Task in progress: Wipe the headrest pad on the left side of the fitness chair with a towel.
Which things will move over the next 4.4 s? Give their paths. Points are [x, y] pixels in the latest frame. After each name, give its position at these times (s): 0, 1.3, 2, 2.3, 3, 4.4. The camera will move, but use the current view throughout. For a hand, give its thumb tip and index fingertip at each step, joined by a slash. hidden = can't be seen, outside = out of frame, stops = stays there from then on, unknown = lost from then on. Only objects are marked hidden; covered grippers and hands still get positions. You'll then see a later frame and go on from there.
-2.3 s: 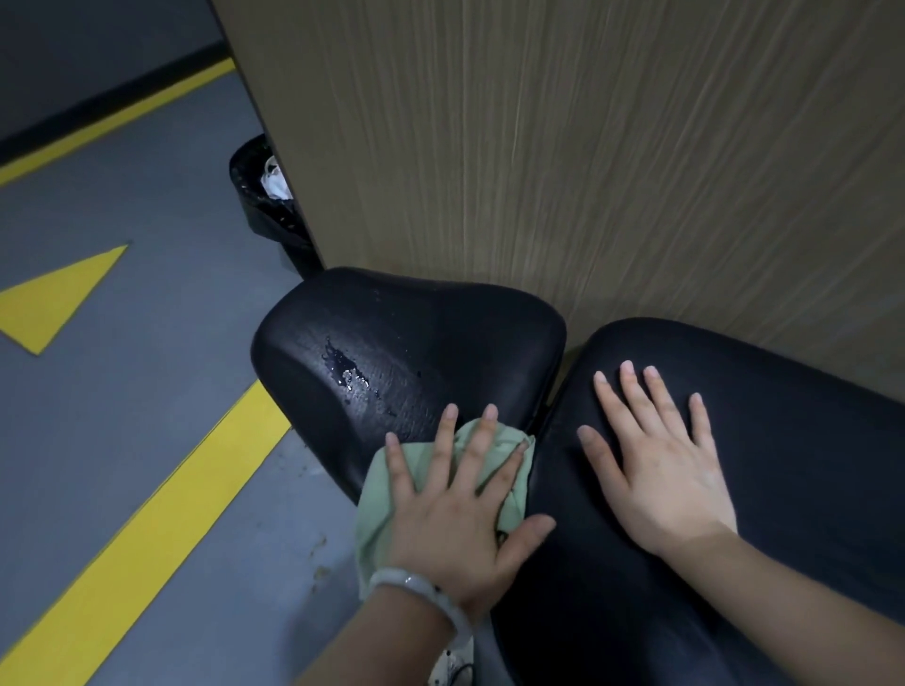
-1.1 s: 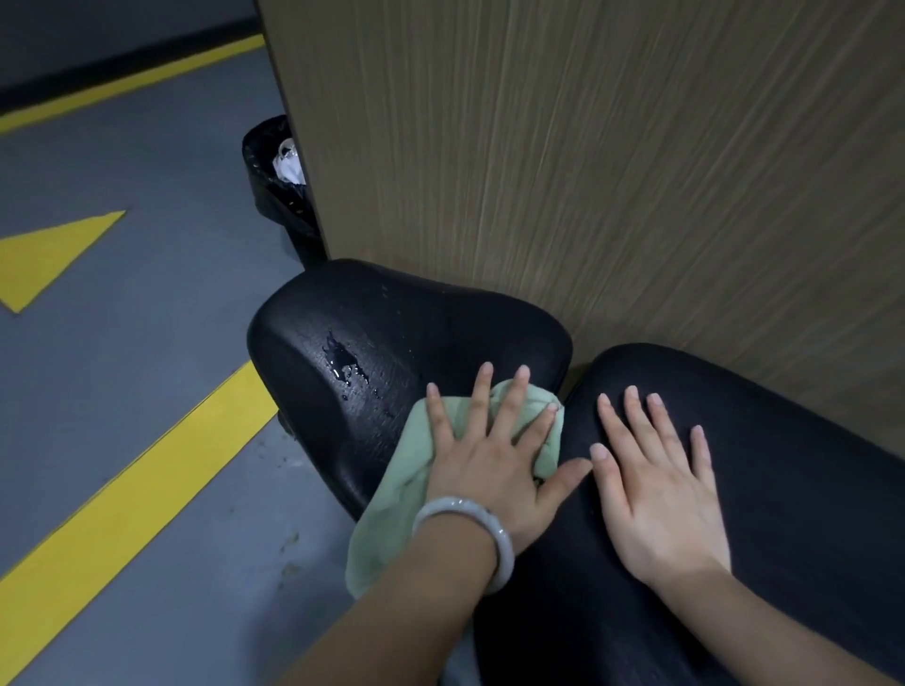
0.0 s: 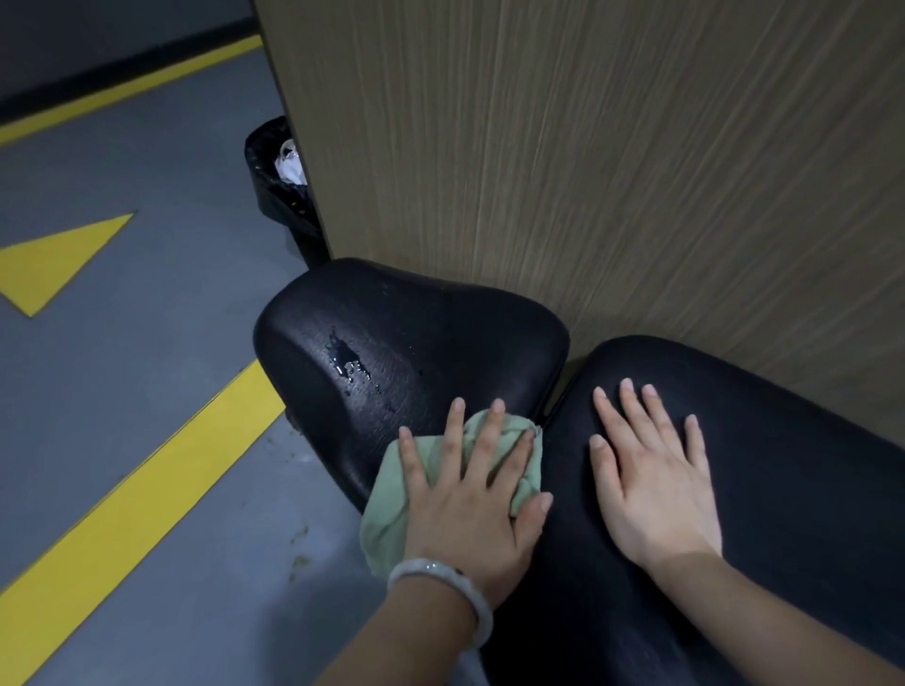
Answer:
light green towel: [452, 492] [479, 439] [494, 408] [490, 416] [501, 440] [569, 532]
left hand: [537, 495]/[519, 445] [509, 469]/[512, 428] [525, 414]/[528, 370] [510, 429]/[511, 386] [473, 408]/[474, 352] [435, 419]/[434, 375]
right hand: [603, 437]/[602, 384] [607, 476]/[617, 407] [604, 480]/[620, 421] [608, 478]/[624, 415] [560, 465]/[564, 408] [490, 530]/[504, 460]

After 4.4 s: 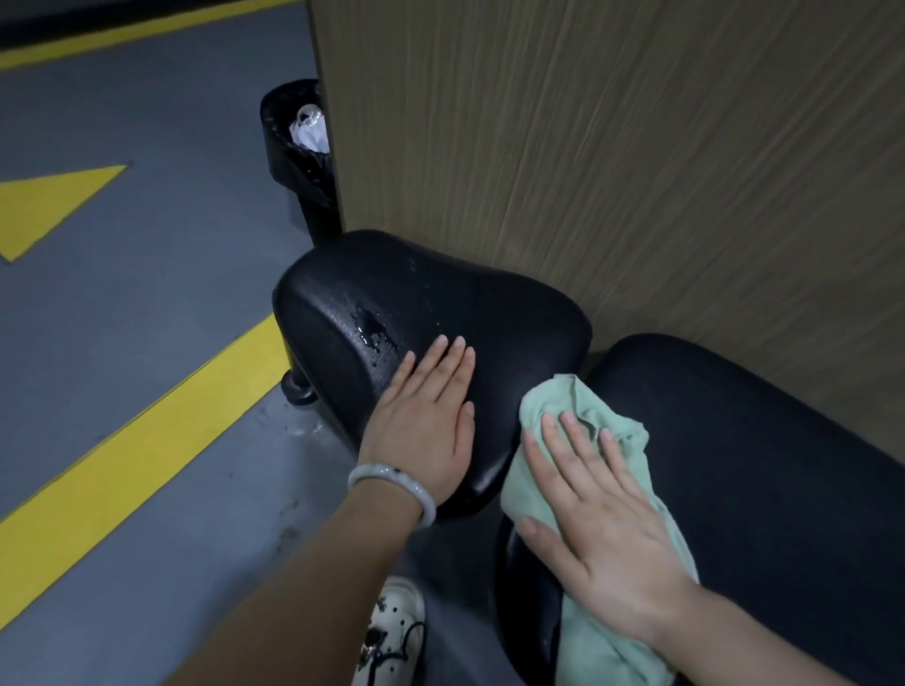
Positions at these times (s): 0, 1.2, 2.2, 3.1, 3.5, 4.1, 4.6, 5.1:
light green towel: [594, 516] [542, 563] [547, 533] [575, 440] [570, 458] [551, 444] [545, 453] [530, 411]
right hand: [518, 510]/[528, 443] [480, 506]/[498, 438] [517, 437]/[548, 388] [568, 348]/[591, 319] [552, 376]/[583, 340] [522, 367]/[546, 314] [514, 381]/[534, 326] [593, 371]/[596, 325]

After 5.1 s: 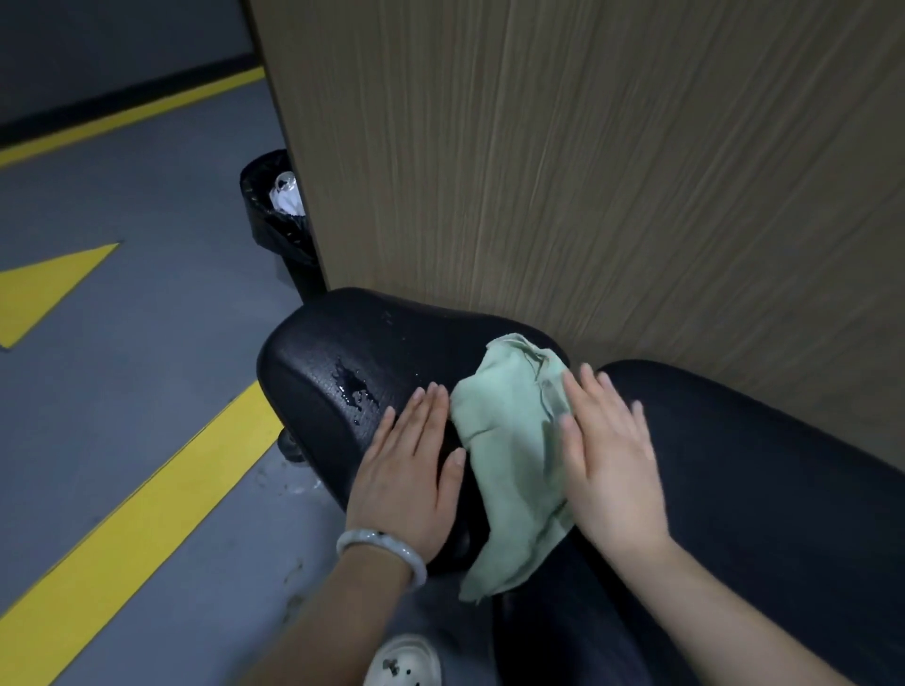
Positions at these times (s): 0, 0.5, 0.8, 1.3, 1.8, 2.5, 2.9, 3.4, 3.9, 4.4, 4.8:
light green towel: [513, 453] [507, 446] [474, 474] [436, 450] [426, 476] [446, 430] [457, 415] [469, 430] [476, 437] [485, 389] [527, 401]
left hand: [456, 442]/[439, 391] [530, 472]/[517, 430] [507, 510]/[488, 449] [491, 450]/[475, 392] [474, 524]/[464, 473] [500, 426]/[492, 392] [513, 399]/[510, 347] [522, 442]/[516, 408] [441, 434]/[426, 392] [431, 440]/[406, 396] [433, 436]/[410, 394]
right hand: [567, 408]/[567, 361] [584, 457]/[587, 400] [582, 456]/[588, 398] [577, 460]/[584, 401] [578, 448]/[582, 395] [580, 459]/[576, 391] [573, 454]/[573, 395] [560, 448]/[568, 413] [532, 431]/[537, 372] [433, 346]/[443, 299] [481, 386]/[461, 327]

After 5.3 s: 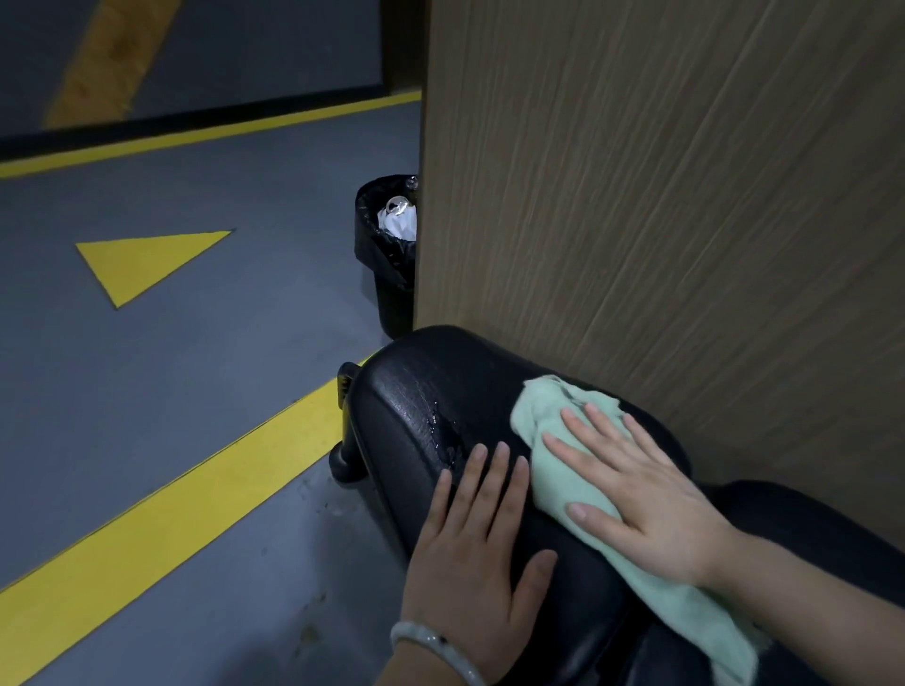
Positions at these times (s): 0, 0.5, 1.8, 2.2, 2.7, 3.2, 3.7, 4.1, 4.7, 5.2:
light green towel: [618, 502] [567, 447] [627, 473] [633, 500] [609, 473] [631, 481] [613, 511] [569, 451] [582, 453] [596, 457]
left hand: [542, 534]/[515, 464] [545, 556]/[520, 462] [538, 541]/[524, 461] [540, 540]/[528, 463] [538, 540]/[525, 460] [535, 540]/[524, 460] [533, 542]/[523, 461] [531, 543]/[519, 461] [534, 565]/[532, 484] [531, 566]/[530, 480]
right hand: [568, 502]/[541, 435] [503, 415]/[492, 359] [568, 442]/[556, 380] [585, 498]/[567, 425] [549, 455]/[534, 389] [586, 470]/[558, 404] [581, 502]/[537, 447] [509, 400]/[502, 350] [524, 417]/[502, 362] [536, 427]/[508, 376]

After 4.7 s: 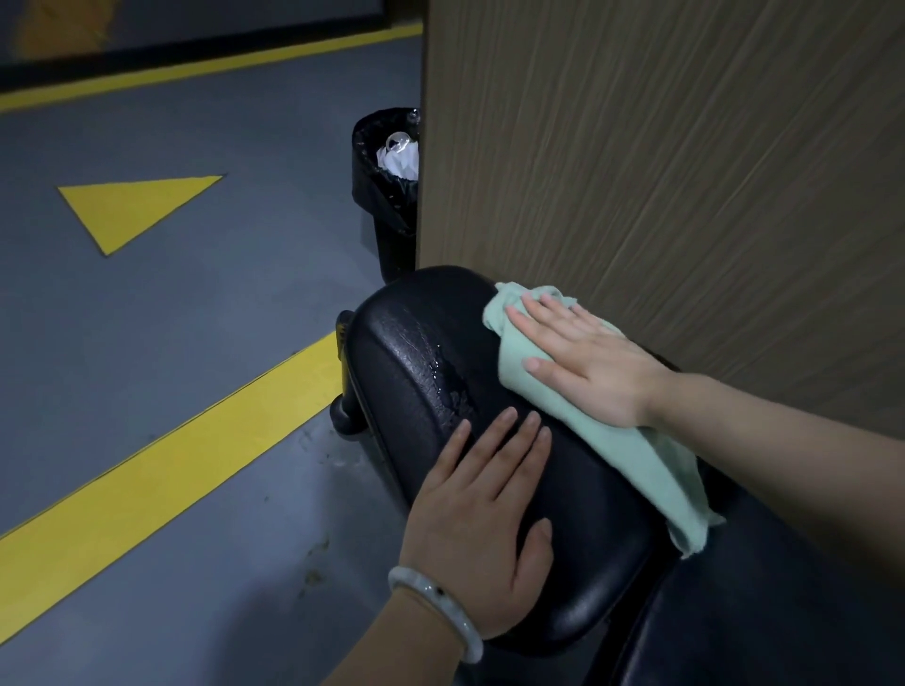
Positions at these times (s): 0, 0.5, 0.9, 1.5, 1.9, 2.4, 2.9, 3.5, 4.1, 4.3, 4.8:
light green towel: [597, 400] [613, 404] [598, 406] [585, 396] [580, 385] [537, 387] [529, 383] [452, 382] [435, 413] [432, 384] [450, 420]
left hand: [542, 515]/[543, 431] [539, 515]/[540, 427] [539, 518]/[538, 427] [539, 516]/[540, 432] [539, 514]/[541, 428] [539, 518]/[539, 428] [570, 339]/[527, 277] [487, 327]/[466, 261] [470, 367]/[486, 306] [471, 325]/[484, 270] [510, 357]/[493, 292]
right hand: [536, 360]/[512, 302] [548, 371]/[518, 317] [537, 385]/[498, 335] [525, 376]/[489, 329] [516, 354]/[488, 305] [602, 379]/[583, 326] [622, 384]/[633, 345] [594, 393]/[622, 338] [593, 389]/[616, 337] [584, 388]/[614, 341] [597, 390]/[616, 333]

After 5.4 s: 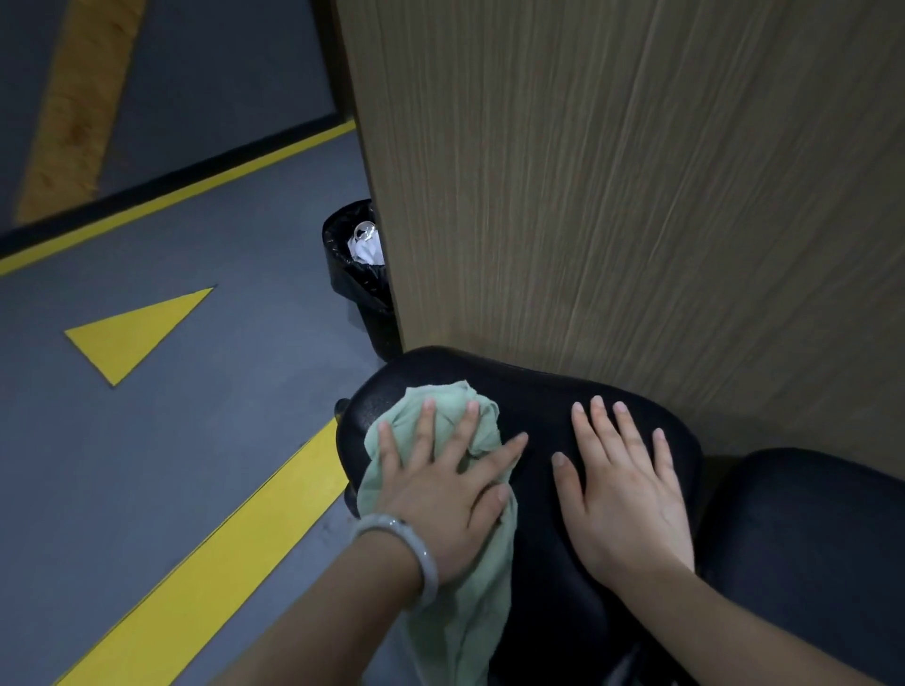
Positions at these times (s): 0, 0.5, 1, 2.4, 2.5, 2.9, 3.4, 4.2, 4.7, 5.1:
light green towel: [445, 516] [451, 477] [470, 472] [458, 475] [458, 473] [461, 505] [460, 485] [439, 493] [401, 459] [434, 516]
left hand: [506, 486]/[528, 428] [506, 409]/[508, 364] [523, 399]/[531, 360] [523, 423]/[529, 376] [527, 421]/[530, 374] [529, 473]/[540, 426] [525, 461]/[542, 405] [499, 449]/[506, 390] [453, 427]/[470, 377] [485, 495]/[507, 441]
right hand: [570, 456]/[583, 390] [563, 454]/[575, 400] [562, 456]/[579, 418] stops

